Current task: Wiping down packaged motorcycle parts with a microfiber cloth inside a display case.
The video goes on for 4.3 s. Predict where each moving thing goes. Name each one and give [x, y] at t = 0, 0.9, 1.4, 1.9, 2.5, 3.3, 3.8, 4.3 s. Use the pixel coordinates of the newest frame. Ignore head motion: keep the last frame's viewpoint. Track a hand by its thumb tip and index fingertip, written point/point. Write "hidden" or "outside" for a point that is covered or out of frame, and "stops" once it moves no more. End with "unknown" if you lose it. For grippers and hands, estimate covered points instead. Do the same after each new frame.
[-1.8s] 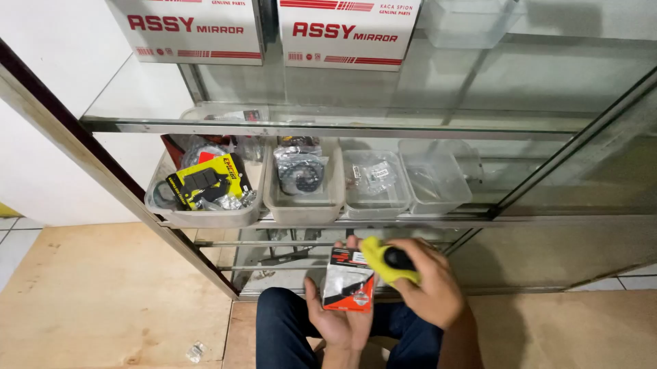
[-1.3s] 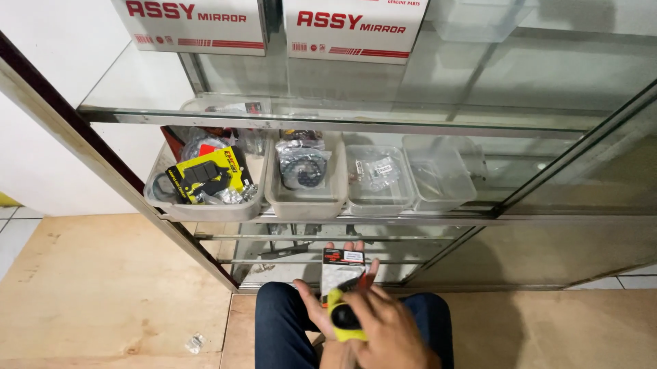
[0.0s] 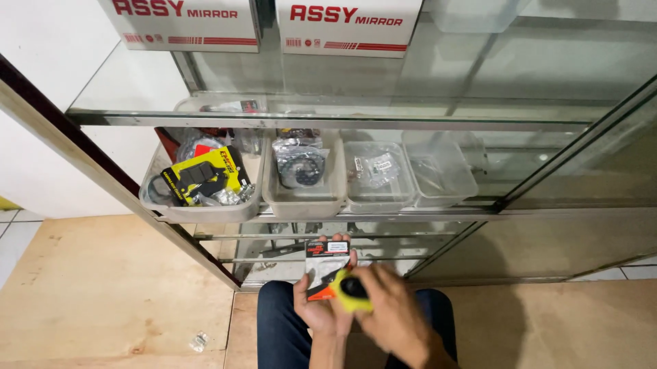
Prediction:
yellow microfiber cloth: [351, 290] [344, 266] [374, 233] [344, 288] [363, 290] [351, 312] [357, 274] [376, 278]
red, black and white parts packet: [327, 269] [332, 281] [348, 286] [340, 285] [329, 284] [337, 281] [350, 294] [343, 286]
left hand: [303, 278]/[321, 237] [291, 285]/[321, 244] [302, 287]/[336, 251] [304, 288]/[343, 257] [295, 285]/[325, 246] [301, 290]/[337, 248] [300, 295]/[339, 253] [297, 291]/[331, 246]
right hand: [362, 309]/[354, 274] [339, 281]/[337, 257] [380, 253]/[360, 241] [352, 314]/[341, 309] [377, 304]/[364, 300] [371, 332]/[351, 327] [372, 282]/[355, 259] [395, 303]/[374, 265]

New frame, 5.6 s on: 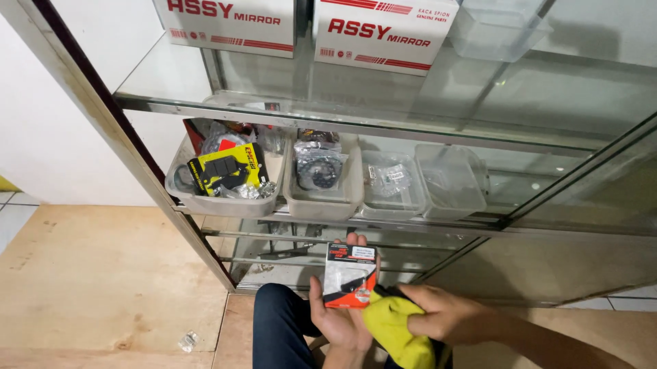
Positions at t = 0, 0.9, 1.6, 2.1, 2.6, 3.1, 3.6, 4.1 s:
yellow microfiber cloth: [400, 328] [388, 282] [360, 277] [371, 262] [382, 271] [383, 274] [382, 284] [383, 260]
red, black and white parts packet: [350, 276] [346, 276] [340, 279] [355, 286] [355, 288] [351, 285] [351, 281] [357, 285]
left hand: [309, 277]/[341, 239] [302, 277]/[335, 239] [316, 292]/[344, 247] [360, 295]/[361, 263] [359, 295]/[354, 258] [353, 290]/[354, 263] [340, 280]/[345, 247] [306, 302]/[345, 256]
right hand: [412, 314]/[404, 280] [408, 307]/[387, 270] [380, 289]/[356, 267] [384, 278]/[363, 256] [408, 286]/[377, 261] [410, 285]/[380, 262] [402, 302]/[386, 268] [402, 278]/[382, 249]

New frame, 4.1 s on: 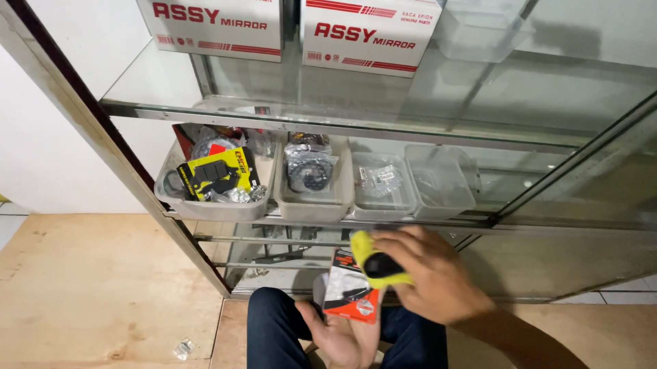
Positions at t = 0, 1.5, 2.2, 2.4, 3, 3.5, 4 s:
yellow microfiber cloth: [378, 261] [407, 292] [412, 269] [421, 271] [388, 280] [374, 313] [372, 314]
red, black and white parts packet: [352, 287] [356, 285] [359, 287] [356, 283] [383, 310] [319, 258] [330, 176]
left hand: [302, 304]/[341, 258] [330, 288]/[339, 255] [338, 284]/[349, 259] [334, 284]/[344, 258] [370, 300]/[372, 281] [299, 253]/[276, 211] [299, 182]/[316, 151]
right hand: [397, 279]/[377, 251] [410, 322]/[412, 293] [422, 281]/[415, 255] [441, 276]/[436, 246] [396, 288]/[394, 266] [380, 313]/[375, 304] [378, 313]/[373, 303]

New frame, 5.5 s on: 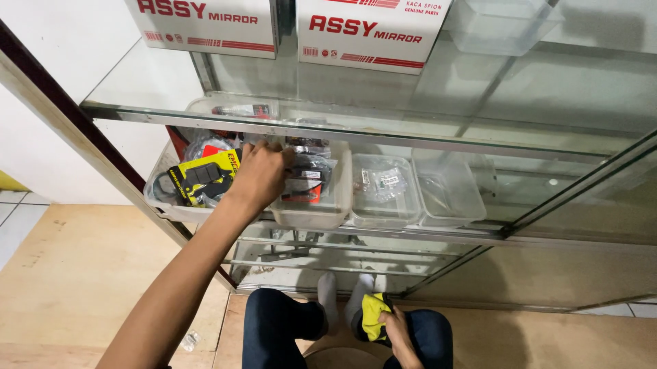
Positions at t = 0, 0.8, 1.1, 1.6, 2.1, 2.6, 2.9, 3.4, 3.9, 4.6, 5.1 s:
yellow microfiber cloth: [375, 316] [372, 315] [375, 316] [377, 319] [375, 319] [378, 316] [394, 278] [368, 265] [362, 285] [364, 307] [371, 308]
small clear bag of metal parts: hidden hidden [216, 157] [238, 242] [295, 257] [298, 270] [305, 274] [325, 286] [328, 295] [342, 286] [346, 288]
left hand: [278, 172]/[283, 161] [220, 196]/[241, 190] [218, 181]/[221, 174] [219, 241]/[226, 233] [293, 260]/[298, 241] [293, 271]/[299, 253] [301, 273]/[307, 256] [308, 287]/[324, 269] [315, 292]/[332, 281] [331, 298]/[347, 279] [335, 298]/[351, 279]
right hand: [381, 316]/[377, 306] [379, 314]/[379, 304] [381, 317]/[378, 306] [381, 319]/[378, 306] [380, 317]/[377, 308] [384, 316]/[381, 306] [397, 290]/[401, 276] [377, 283]/[358, 274] [366, 307]/[356, 293] [365, 328]/[353, 325] [374, 337]/[365, 329]

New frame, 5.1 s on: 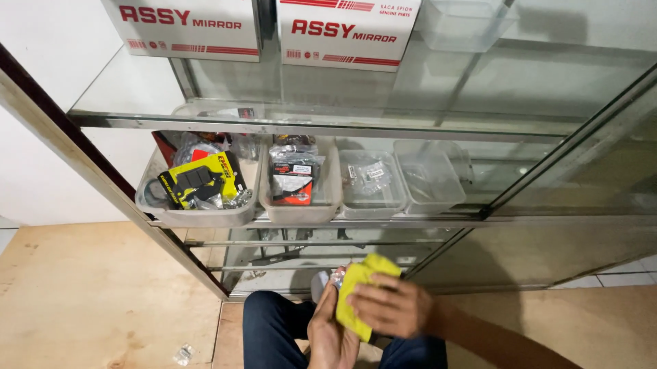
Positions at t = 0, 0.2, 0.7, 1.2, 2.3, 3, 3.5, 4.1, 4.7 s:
yellow microfiber cloth: [364, 294] [385, 257] [392, 261] [389, 260] [372, 294] [398, 235] [402, 235] [398, 301] [394, 320]
small clear bag of metal parts: [339, 279] [345, 292] [354, 298] [345, 292] [352, 273] [366, 294] [360, 292] [346, 283] [368, 295]
left hand: [329, 290]/[343, 270] [325, 287]/[339, 269] [335, 292]/[352, 277] [325, 287]/[341, 271] [340, 285]/[356, 267] [343, 289]/[364, 268] [335, 288]/[356, 267] [325, 281]/[342, 262] [362, 300]/[369, 288]
right hand: [369, 321]/[360, 314] [382, 279]/[373, 266] [388, 293]/[381, 278] [390, 283]/[380, 265] [373, 312]/[368, 308] [394, 258]/[381, 245] [399, 258]/[386, 245] [422, 302]/[389, 285] [407, 320]/[376, 285]

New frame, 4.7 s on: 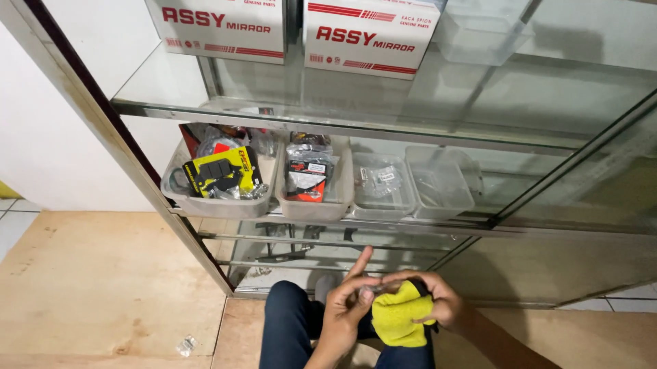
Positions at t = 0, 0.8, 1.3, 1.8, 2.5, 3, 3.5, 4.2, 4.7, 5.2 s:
yellow microfiber cloth: [401, 315] [414, 266] [408, 258] [387, 277] [413, 237] [406, 254] [391, 255] [398, 245] [392, 255] [395, 246]
small clear bag of metal parts: [378, 288] [373, 269] [374, 272] [360, 264] [373, 272] [364, 273] [356, 272] [363, 275] stops
left hand: [372, 292]/[380, 281] [356, 262]/[376, 250] [359, 265]/[381, 253] [354, 273]/[375, 262] [350, 270]/[374, 255] [347, 272]/[363, 250] [345, 271]/[359, 252] [347, 277]/[362, 257] [347, 276]/[365, 259] [342, 274]/[361, 257]
right hand: [414, 315]/[385, 281] [429, 277]/[418, 253] [410, 267]/[408, 248] [393, 293]/[377, 284] [419, 250]/[406, 233] [409, 281]/[403, 254] [396, 264]/[390, 252] [396, 262]/[390, 253] [389, 276]/[380, 272] [389, 268]/[384, 259]

